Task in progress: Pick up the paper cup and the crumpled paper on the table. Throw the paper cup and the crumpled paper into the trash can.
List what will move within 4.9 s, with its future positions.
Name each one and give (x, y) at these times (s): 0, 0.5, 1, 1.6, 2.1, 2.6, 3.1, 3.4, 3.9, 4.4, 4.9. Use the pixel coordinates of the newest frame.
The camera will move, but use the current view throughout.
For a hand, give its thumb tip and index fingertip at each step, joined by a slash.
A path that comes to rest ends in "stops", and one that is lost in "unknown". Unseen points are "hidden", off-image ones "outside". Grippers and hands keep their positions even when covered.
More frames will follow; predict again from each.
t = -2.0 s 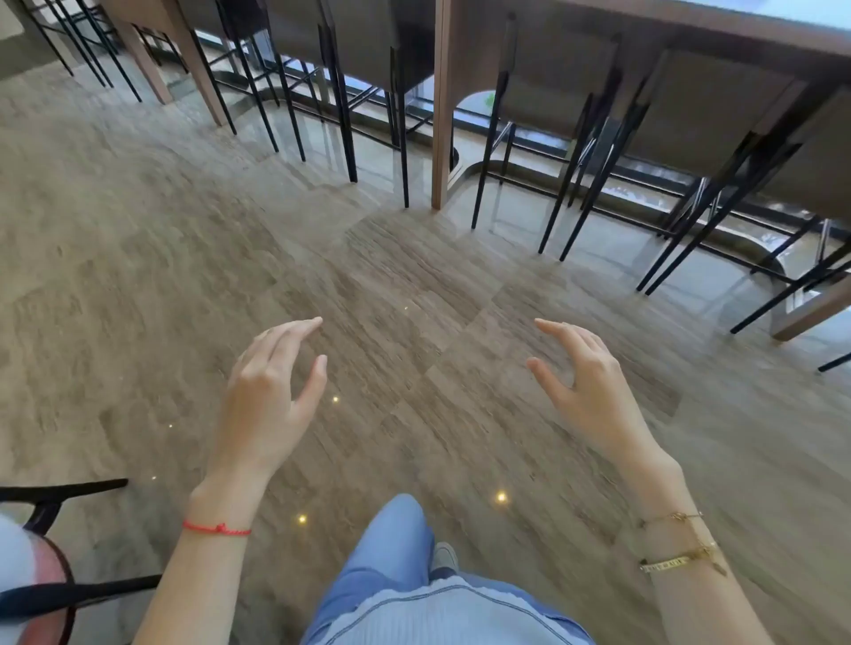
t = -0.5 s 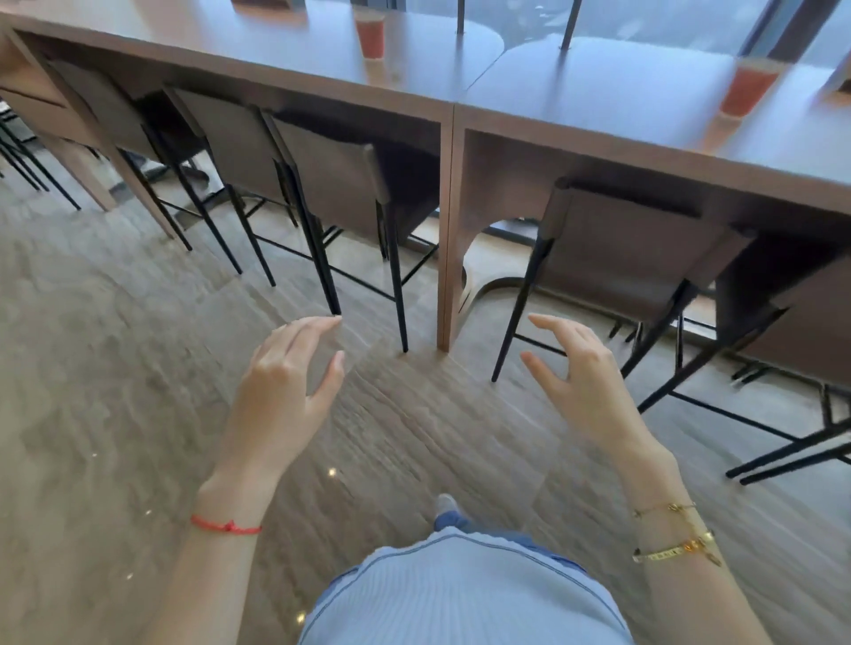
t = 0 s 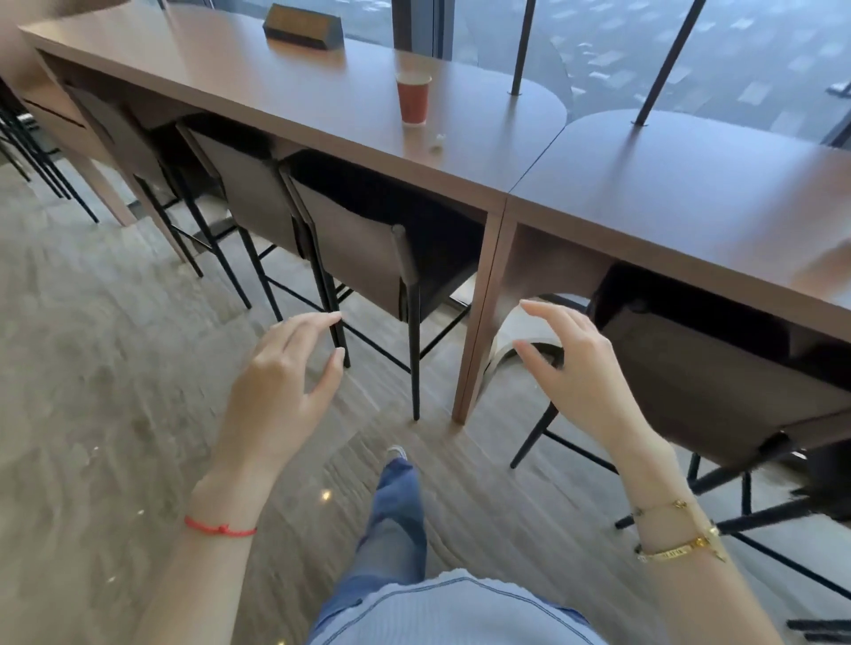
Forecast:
red paper cup: (414, 98) (414, 98) (414, 98) (416, 93) (420, 88) (443, 148) (516, 264) (612, 440) outside hidden hidden
crumpled white paper: (437, 142) (437, 142) (437, 142) (448, 141) (485, 131) (511, 225) (558, 391) outside hidden hidden hidden
left hand: (336, 354)/(335, 319) (340, 140)/(342, 118) (387, 97)/(372, 65) (425, 107)/(404, 88) (426, 107)/(409, 78) (434, 173)/(439, 138) (486, 288)/(520, 249) (561, 462)/(618, 420) outside unknown
right hand: (519, 344)/(524, 304) (450, 142)/(458, 117) (437, 120)/(440, 106) (443, 137)/(439, 139) (473, 130)/(473, 128) (504, 202)/(505, 199) (555, 386)/(554, 381) outside unknown

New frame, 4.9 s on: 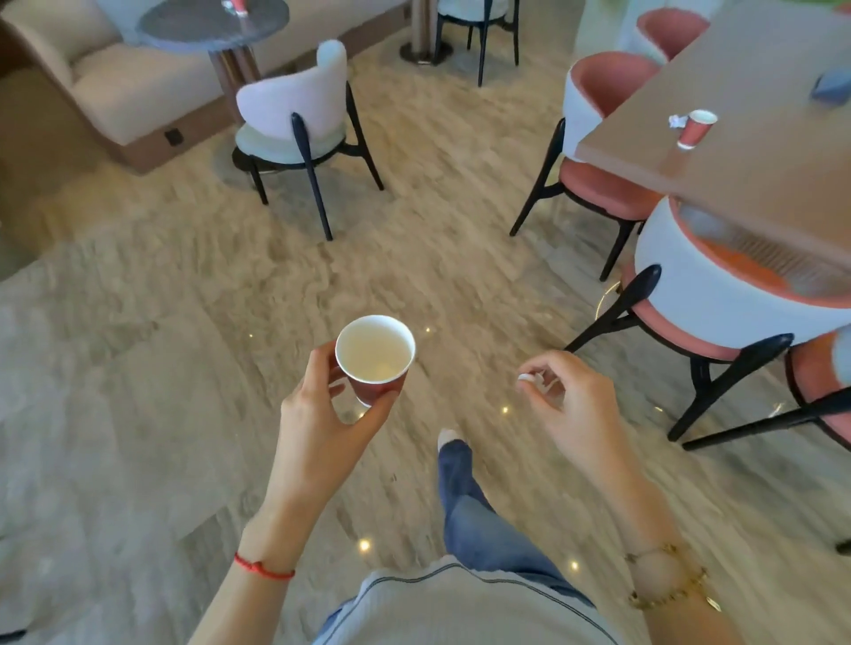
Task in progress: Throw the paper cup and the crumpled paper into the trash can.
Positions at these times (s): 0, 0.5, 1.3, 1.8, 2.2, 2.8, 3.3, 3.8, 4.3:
red paper cup: (375, 358) (394, 109) outside outside outside outside outside outside outside
crumpled white paper: (529, 379) (493, 147) (488, 19) outside outside outside outside outside outside
left hand: (400, 399)/(357, 351) (410, 135)/(382, 105) outside outside outside outside outside outside outside
right hand: (522, 384)/(524, 379) (487, 144)/(487, 140) (483, 15)/(483, 12) outside outside outside outside outside outside

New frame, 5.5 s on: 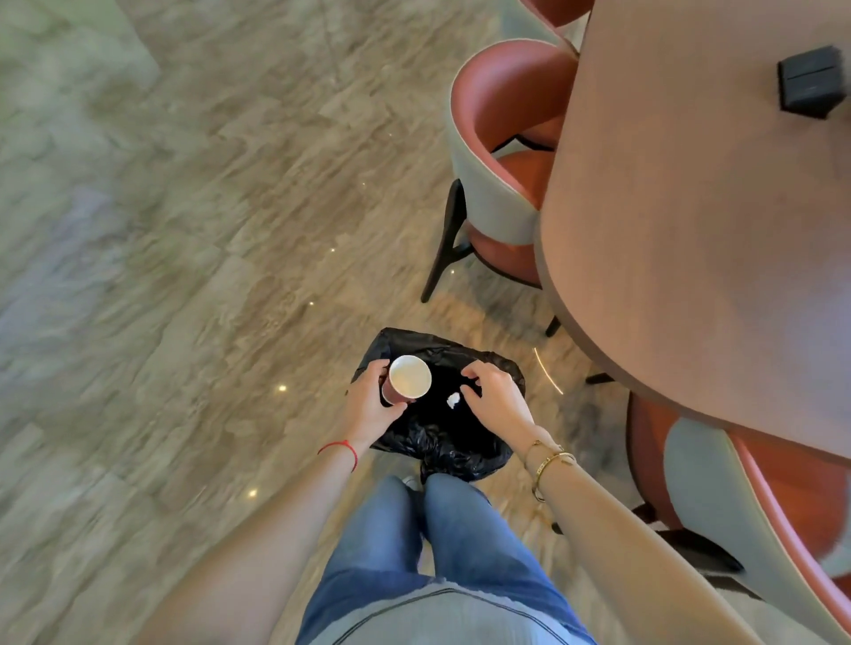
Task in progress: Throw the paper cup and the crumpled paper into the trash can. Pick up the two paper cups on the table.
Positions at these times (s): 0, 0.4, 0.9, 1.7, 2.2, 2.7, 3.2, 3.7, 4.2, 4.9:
left hand: (407, 407)/(389, 367) (386, 384)/(386, 359) (411, 400)/(417, 377) outside outside outside outside outside outside outside
right hand: (464, 385)/(464, 373) (494, 388)/(497, 369) (574, 450)/(590, 412) outside outside outside unknown

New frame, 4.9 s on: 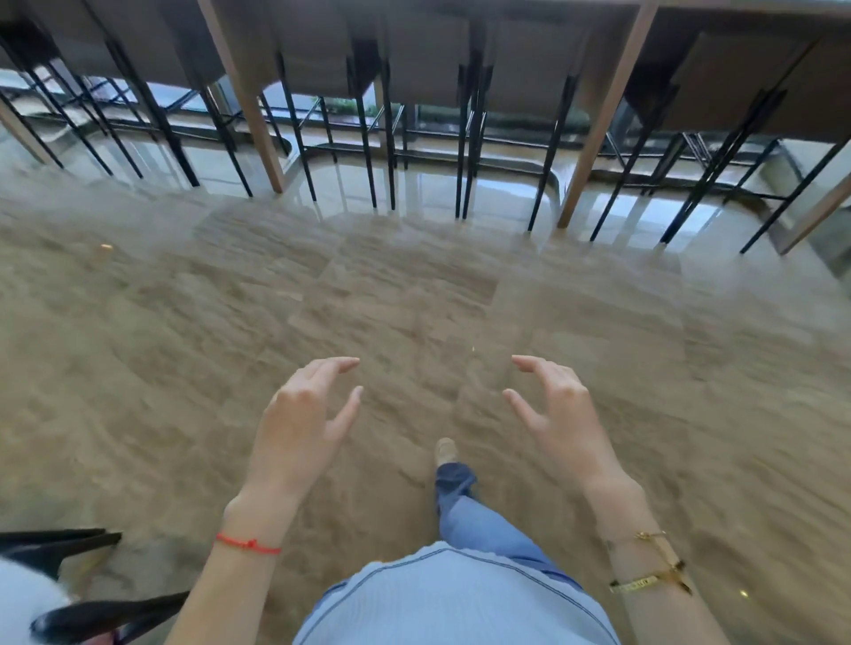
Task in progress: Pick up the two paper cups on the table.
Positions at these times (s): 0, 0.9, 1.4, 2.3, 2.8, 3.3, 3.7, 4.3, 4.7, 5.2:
left hand: (356, 394)/(354, 365) (373, 113)/(372, 102) (377, 35)/(377, 27) outside outside outside outside outside outside outside
right hand: (506, 393)/(512, 362) (452, 120)/(455, 108) (435, 50)/(440, 42) outside outside outside outside outside outside outside

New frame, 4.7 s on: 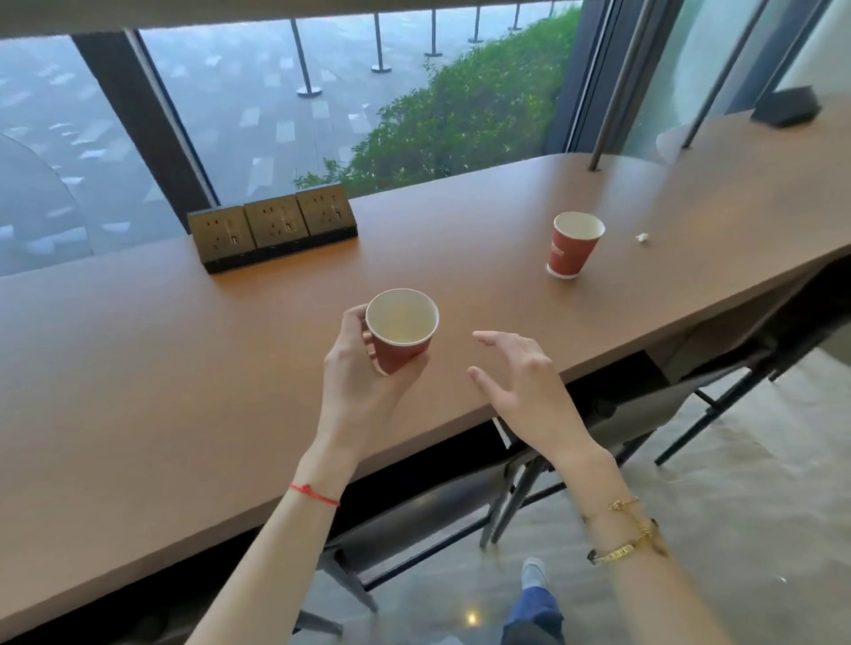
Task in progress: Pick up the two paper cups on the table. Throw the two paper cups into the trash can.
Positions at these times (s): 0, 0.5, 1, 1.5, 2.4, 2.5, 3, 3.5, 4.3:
red paper cup: (402, 328) (526, 277) (523, 271) (506, 274) (518, 270) (530, 270) (618, 302) (787, 430) outside
red paper cup: (573, 245) (573, 245) (573, 245) (573, 245) (588, 239) (607, 244) (728, 312) outside hidden
left hand: (428, 357)/(387, 313) (561, 291)/(523, 261) (563, 281)/(527, 253) (546, 287)/(506, 258) (556, 282)/(515, 254) (567, 284)/(529, 254) (651, 327)/(623, 282) (801, 477)/(802, 411) outside
right hand: (469, 370)/(474, 334) (638, 257)/(635, 242) (641, 241)/(630, 242) (584, 263)/(583, 237) (578, 258)/(586, 230) (595, 263)/(603, 234) (705, 329)/(726, 302) outside unknown

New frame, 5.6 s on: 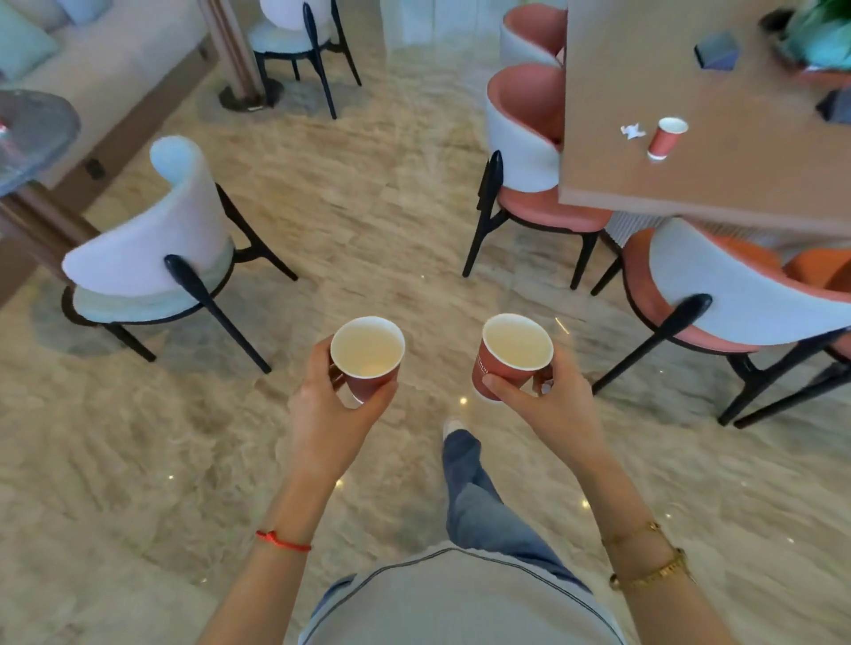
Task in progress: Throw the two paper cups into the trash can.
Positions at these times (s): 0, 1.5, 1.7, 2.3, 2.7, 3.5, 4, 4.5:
red paper cup: (367, 355) outside outside outside outside outside outside outside
red paper cup: (512, 355) outside outside outside outside outside outside outside
left hand: (398, 384)/(349, 337) outside outside outside outside outside outside outside
right hand: (485, 380)/(519, 336) outside outside outside outside outside outside outside

